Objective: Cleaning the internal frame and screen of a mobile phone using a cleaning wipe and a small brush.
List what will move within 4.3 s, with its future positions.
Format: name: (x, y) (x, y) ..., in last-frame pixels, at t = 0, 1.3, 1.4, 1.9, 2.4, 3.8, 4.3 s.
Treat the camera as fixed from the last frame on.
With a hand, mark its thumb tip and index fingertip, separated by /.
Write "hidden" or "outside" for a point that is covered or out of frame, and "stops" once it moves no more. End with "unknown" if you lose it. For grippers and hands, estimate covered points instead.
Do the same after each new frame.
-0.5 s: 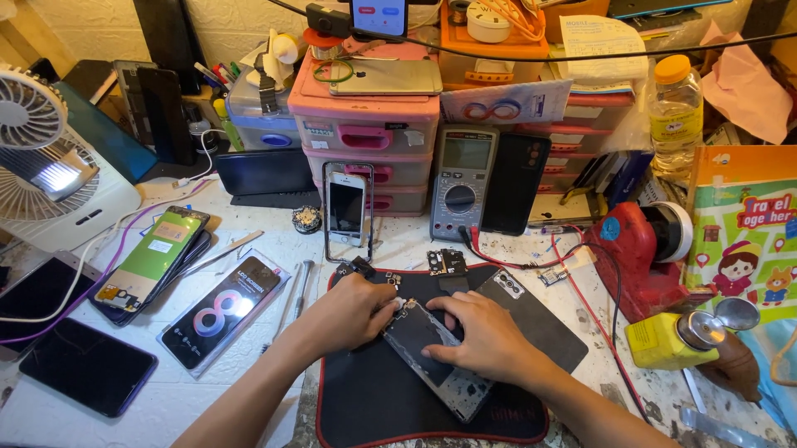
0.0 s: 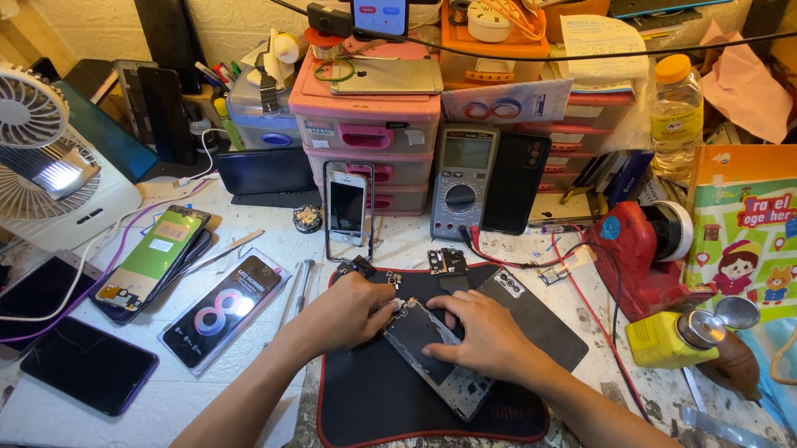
disassembled phone frame: (438, 361) (437, 356) (437, 357) (437, 359) (416, 359) (393, 356) (401, 362)
small white glue tube: hidden (265, 204) (259, 202) (371, 307) (376, 285) (399, 300) (421, 335)
left hand: (397, 306)/(377, 319) (266, 203)/(278, 213) (260, 201)/(272, 206) (376, 300)/(375, 309) (379, 278)/(379, 286) (409, 296)/(398, 313) (430, 336)/(413, 354)
right hand: (425, 351)/(427, 307) (425, 339)/(429, 304) (427, 334)/(429, 304) (452, 315)/(439, 296) (458, 341)/(455, 340) (442, 373)/(429, 290) (455, 366)/(426, 305)

